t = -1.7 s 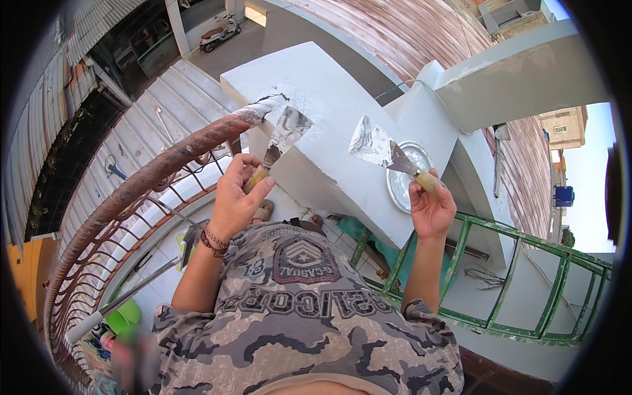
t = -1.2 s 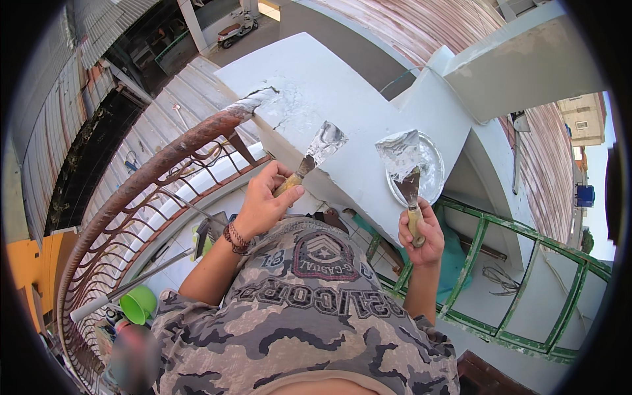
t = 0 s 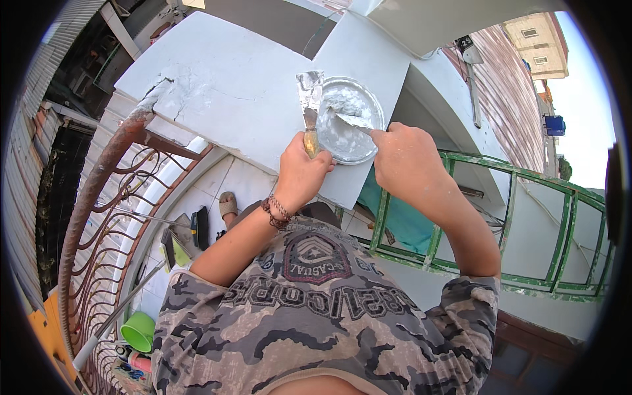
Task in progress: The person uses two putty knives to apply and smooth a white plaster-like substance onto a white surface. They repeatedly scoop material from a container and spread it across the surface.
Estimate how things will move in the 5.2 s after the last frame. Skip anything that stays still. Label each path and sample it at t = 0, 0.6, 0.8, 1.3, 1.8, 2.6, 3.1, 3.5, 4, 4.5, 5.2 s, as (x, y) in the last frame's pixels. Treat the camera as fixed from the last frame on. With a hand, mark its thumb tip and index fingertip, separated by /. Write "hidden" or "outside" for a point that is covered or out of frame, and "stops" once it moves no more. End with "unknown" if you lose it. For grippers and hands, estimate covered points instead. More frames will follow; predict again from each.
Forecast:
narrow putty knife with brownish wooden handle: (310, 116) (242, 115) (128, 120) (77, 140) (80, 145) (84, 143) (85, 141) (85, 142) (88, 138) (90, 133) (91, 127)
wide putty knife with pale yellow handle: (359, 127) (432, 142) (396, 106) (299, 58) (298, 64) (297, 53) (307, 50) (304, 44) (330, 56) (308, 40) (318, 55)
left hand: (326, 151)/(322, 143) (271, 145)/(264, 145) (170, 130)/(163, 136) (109, 128)/(108, 138) (117, 130)/(114, 139) (119, 128)/(117, 137) (120, 126)/(117, 137) (121, 127)/(117, 137) (121, 124)/(118, 134) (125, 120)/(120, 129) (127, 115)/(121, 126)
right hand: (384, 156)/(382, 148) (455, 155)/(442, 145) (419, 129)/(402, 117) (323, 84)/(320, 59) (321, 96)/(314, 68) (325, 68)/(313, 49) (334, 65)/(325, 47) (324, 67)/(319, 43) (354, 70)/(348, 50) (337, 42)/(337, 41) (342, 64)/(340, 55)

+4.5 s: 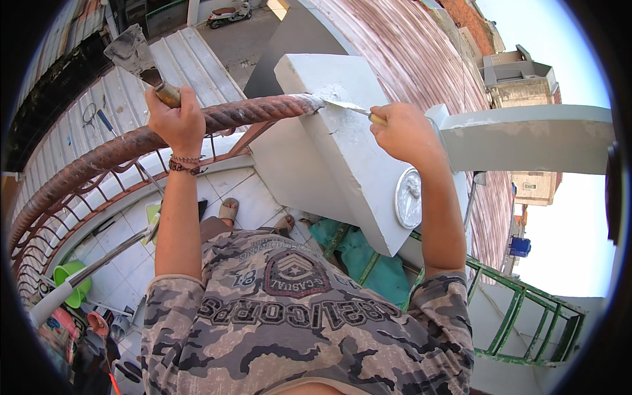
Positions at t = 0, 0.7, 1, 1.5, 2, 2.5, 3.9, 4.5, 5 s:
narrow putty knife with brownish wooden handle: (148, 73) (150, 68) (213, 87) (262, 163) (253, 170) (251, 164) (263, 142) (251, 146) (175, 89)
wide putty knife with pale yellow handle: (358, 111) (359, 126) (386, 134) (363, 162) (350, 169) (339, 176) (349, 189) (376, 196) (375, 119)
left hand: (183, 85)/(175, 90) (185, 82)/(174, 87) (228, 118)/(210, 108) (252, 194)/(243, 170) (237, 200)/(231, 177) (229, 195)/(226, 171) (235, 166)/(239, 146) (220, 151)/(231, 135) (172, 119)/(174, 112)
right hand: (380, 124)/(379, 122) (373, 142)/(374, 134) (408, 159)/(392, 151) (375, 187)/(361, 177) (359, 196)/(347, 184) (348, 205)/(341, 192) (376, 213)/(354, 212) (393, 224)/(365, 221) (391, 137)/(389, 123)

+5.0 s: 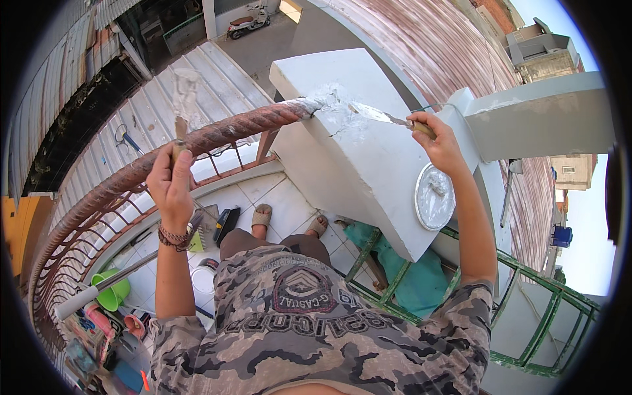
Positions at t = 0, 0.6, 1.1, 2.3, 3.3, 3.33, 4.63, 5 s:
narrow putty knife with brownish wooden handle: (182, 123) (103, 129) (93, 137) (97, 134) (141, 111) (142, 109) (148, 106) (151, 106)
wide putty knife with pale yellow handle: (394, 118) (367, 101) (349, 97) (335, 103) (368, 140) (366, 138) (361, 161) (367, 131)
left hand: (183, 152)/(186, 143) (118, 141)/(122, 133) (107, 145)/(113, 145) (113, 143)/(114, 143) (161, 124)/(155, 124) (162, 123)/(156, 122) (168, 119)/(162, 119) (172, 119)/(164, 118)
right hand: (414, 136)/(410, 121) (390, 103)/(381, 93) (385, 98)/(369, 88) (369, 111)/(359, 98) (383, 166)/(386, 156) (380, 163)/(383, 153) (372, 190)/(375, 172) (377, 159)/(383, 142)

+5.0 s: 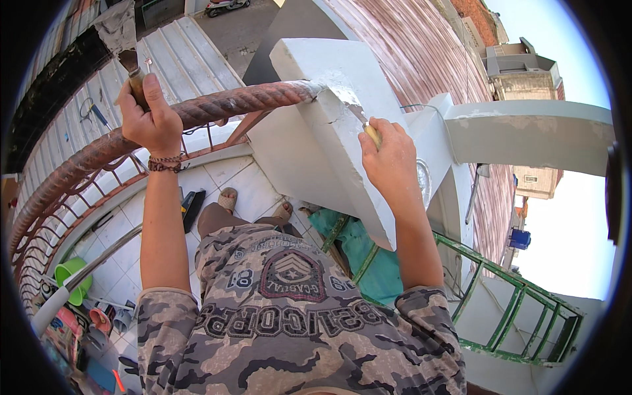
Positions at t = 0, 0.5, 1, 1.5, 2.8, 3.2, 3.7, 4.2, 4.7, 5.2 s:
narrow putty knife with brownish wooden handle: (128, 59) (130, 60) (130, 59) (128, 60) (128, 58) (128, 58) (139, 57) (162, 52) (179, 50) (182, 55)
wide putty knife with pale yellow handle: (357, 112) (356, 129) (368, 119) (368, 145) (357, 103) (337, 114) (381, 71) (354, 80) (353, 82) (358, 77)
left hand: (150, 75)/(140, 75) (152, 77)/(143, 76) (153, 75)/(144, 75) (149, 74)/(142, 74) (148, 73)/(139, 74) (149, 73)/(140, 73) (161, 74)/(149, 74) (184, 73)/(168, 69) (199, 73)/(183, 68) (201, 77)/(185, 71)
right hand: (366, 141)/(373, 125) (367, 157)/(371, 137) (379, 147)/(383, 129) (384, 169)/(387, 152) (365, 127)/(374, 114) (346, 137)/(354, 124) (407, 68)/(408, 63) (370, 59)/(373, 69) (364, 69)/(368, 69) (371, 79)/(372, 73)

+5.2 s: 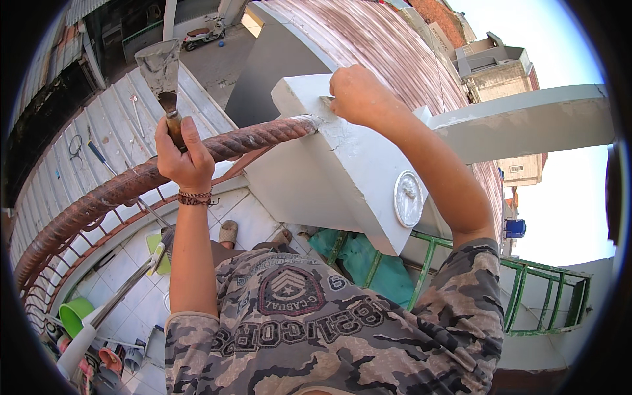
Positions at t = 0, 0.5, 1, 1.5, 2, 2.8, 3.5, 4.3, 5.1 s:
narrow putty knife with brownish wooden handle: (167, 99) (162, 102) (155, 106) (153, 104) (150, 104) (149, 105) (149, 103) (225, 152) (228, 194)
wide putty knife with pale yellow handle: (328, 102) (354, 117) (362, 115) (370, 113) (334, 115) (351, 122) (335, 130) (348, 161) (324, 184)
left hand: (186, 119)/(171, 113) (181, 121)/(167, 116) (173, 125)/(156, 120) (174, 121)/(160, 117) (171, 121)/(157, 118) (170, 121)/(156, 118) (168, 119)/(158, 118) (221, 182)/(215, 169) (222, 225)/(209, 205)
right hand: (340, 102)/(341, 95) (364, 105)/(370, 105) (318, 115)/(320, 111) (389, 107)/(389, 102) (344, 108)/(347, 103) (364, 117)/(367, 111) (347, 130)/(349, 122) (367, 200)/(343, 182) (341, 207)/(324, 199)

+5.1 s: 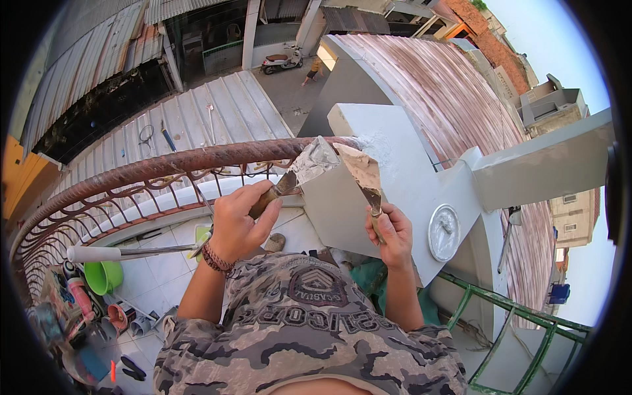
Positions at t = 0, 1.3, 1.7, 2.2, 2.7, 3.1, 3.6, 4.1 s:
narrow putty knife with brownish wooden handle: (288, 181) (277, 182) (270, 172) (285, 173) (274, 152) (287, 165) (276, 164) (271, 182)
wide putty knife with pale yellow handle: (371, 194) (352, 186) (382, 178) (369, 191) (376, 190) (378, 193) (382, 198) (346, 190)
left hand: (276, 204)/(270, 186) (260, 205)/(257, 186) (256, 198)/(251, 177) (268, 195)/(266, 175) (259, 176)/(257, 154) (268, 186)/(267, 166) (262, 189)/(269, 180) (247, 197)/(275, 203)
right hand: (382, 215)/(369, 207) (362, 210)/(364, 196) (391, 203)/(378, 199) (384, 214)/(363, 217) (389, 211)/(370, 218) (397, 214)/(373, 221) (396, 221)/(370, 227) (375, 209)/(341, 217)

